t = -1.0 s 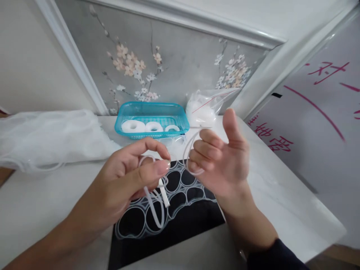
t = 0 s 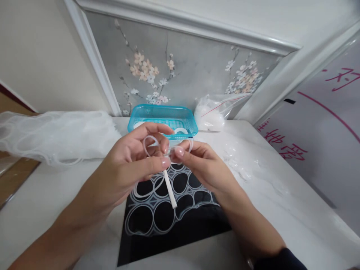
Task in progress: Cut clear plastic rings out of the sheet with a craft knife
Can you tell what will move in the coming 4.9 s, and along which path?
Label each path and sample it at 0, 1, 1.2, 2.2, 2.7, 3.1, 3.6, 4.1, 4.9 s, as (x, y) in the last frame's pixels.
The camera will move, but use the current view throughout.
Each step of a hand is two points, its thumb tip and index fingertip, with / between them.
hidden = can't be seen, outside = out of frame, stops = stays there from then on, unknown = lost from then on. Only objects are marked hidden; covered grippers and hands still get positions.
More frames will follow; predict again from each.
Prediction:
bunch of clear plastic rings: (160, 159) (189, 149) (177, 158) (184, 149) (191, 162) (181, 171) (182, 167) (177, 150) (160, 130)
left hand: (172, 159)/(172, 136) (169, 151)/(182, 130) (173, 155)/(186, 133) unknown
right hand: (175, 149)/(177, 159) (196, 126)/(189, 139) (162, 185)/(161, 165) (173, 157)/(166, 135) (172, 180)/(165, 134) (170, 188)/(162, 142) (172, 178)/(162, 163) (167, 151)/(163, 127) (155, 133)/(156, 130)

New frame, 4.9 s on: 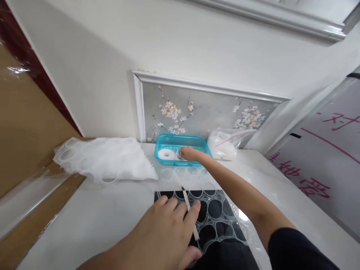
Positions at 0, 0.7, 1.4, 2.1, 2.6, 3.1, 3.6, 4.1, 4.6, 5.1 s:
white craft knife: (190, 212) (191, 210) (220, 214) (186, 194) (192, 211) (203, 224) (183, 213) (184, 213) (186, 262) (207, 214)
clear plastic sheet of rings: (200, 206) (200, 206) (200, 206) (198, 221) (196, 232) (200, 244) (199, 239) stops
left hand: (203, 257)/(201, 207) (180, 202)/(174, 199) (170, 260)/(169, 253) unknown
right hand: (177, 157)/(177, 154) (189, 210)/(186, 198) (216, 195)/(201, 209) (176, 199)/(177, 202) (181, 218)/(179, 221) (182, 230)/(183, 232) (167, 227)/(165, 230) (168, 227)/(166, 230) (170, 245)/(163, 253) (190, 216)/(187, 218)

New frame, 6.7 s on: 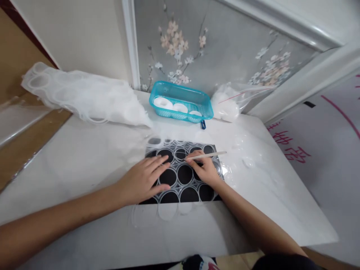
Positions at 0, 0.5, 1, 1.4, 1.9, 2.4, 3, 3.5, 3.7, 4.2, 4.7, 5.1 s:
white craft knife: (205, 156) (204, 157) (204, 158) (251, 130) (218, 156) (224, 155) (231, 154) (231, 154) (231, 154) (224, 163) (274, 126) (313, 106)
bunch of clear plastic rings: hidden hidden hidden hidden hidden hidden hidden hidden hidden hidden (222, 150) (242, 138)
left hand: (170, 187)/(169, 163) (182, 199)/(182, 173) (182, 199)/(183, 173) (181, 205)/(183, 173) (195, 194)/(196, 172) (195, 202)/(194, 173) (206, 184)/(205, 164) (205, 183)/(206, 165) (204, 183)/(205, 165) (204, 185)/(205, 164) (214, 138)/(217, 121) (234, 139)/(258, 108)
right hand: (187, 160)/(184, 163) (188, 160)/(185, 162) (187, 163)/(184, 164) (219, 133)/(211, 135) (202, 156)/(199, 158) (231, 139)/(223, 139) (215, 154)/(211, 157) (215, 154)/(210, 157) (214, 154)/(210, 158) (210, 158)/(204, 159) (242, 127)/(237, 131) (276, 112)/(271, 117)

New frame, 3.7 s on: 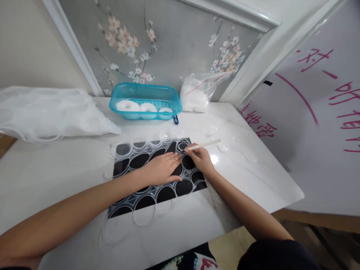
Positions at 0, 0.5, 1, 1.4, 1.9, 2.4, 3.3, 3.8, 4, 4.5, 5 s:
white craft knife: (201, 146) (198, 156) (214, 115) (215, 94) (199, 97) (203, 95) (223, 87) (228, 83) (229, 83) (204, 97) (210, 92)
bunch of clear plastic rings: hidden hidden (172, 148) (160, 138) (168, 124) (174, 119) (184, 107) (182, 109) (183, 109) (172, 114) (121, 82)
left hand: (182, 180)/(182, 161) (182, 181)/(182, 160) (161, 138)/(159, 121) (160, 139)/(169, 104) (157, 117)/(174, 110) (166, 115)/(168, 121) (179, 128)/(178, 138) (183, 128)/(182, 142) (183, 128)/(183, 143) (168, 119)/(171, 126) (130, 93)/(135, 69)
right hand: (186, 149)/(184, 154) (184, 154)/(180, 155) (187, 121)/(186, 125) (185, 105)/(186, 111) (177, 107)/(179, 113) (190, 99)/(193, 107) (225, 79)/(218, 91) (232, 77)/(216, 88) (232, 77)/(215, 87) (194, 100)/(191, 107) (200, 86)/(199, 94)

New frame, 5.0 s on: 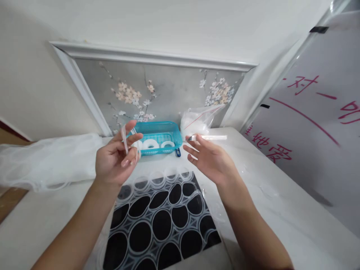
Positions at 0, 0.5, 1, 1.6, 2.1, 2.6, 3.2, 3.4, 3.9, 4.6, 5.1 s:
white craft knife: (206, 138) (258, 124) (276, 121) outside outside hidden hidden hidden hidden (236, 117) (207, 157)
clear plastic sheet of rings: (160, 221) (160, 221) (160, 221) (160, 221) (150, 241) (149, 228) hidden outside hidden (155, 207) (162, 207)
bunch of clear plastic rings: (125, 140) (151, 144) (152, 144) hidden hidden hidden hidden hidden hidden hidden hidden
left hand: (133, 146)/(137, 127) (155, 141)/(152, 141) (156, 143)/(154, 139) (229, 267)/(221, 240) (206, 191)/(201, 198) unknown
right hand: (195, 134)/(196, 139) (237, 121)/(236, 123) (251, 118)/(249, 119) (281, 158)/(281, 159) outside unknown

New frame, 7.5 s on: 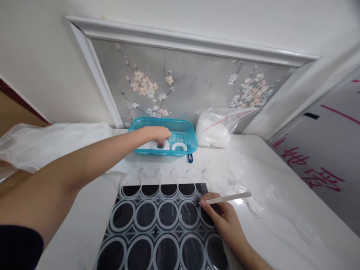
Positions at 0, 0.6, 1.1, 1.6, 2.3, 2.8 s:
white craft knife: (225, 199) (223, 199) (227, 198) (143, 210) (162, 216) (176, 220)
left hand: (159, 145)/(160, 145) (158, 146)/(163, 145) (156, 156)/(161, 144) outside/(125, 261) outside/(136, 262) outside/(153, 254)
right hand: (202, 200)/(200, 204) (202, 199)/(201, 203) (204, 200)/(203, 201) (123, 225)/(126, 227) (151, 200)/(145, 202) (151, 227)/(150, 230)

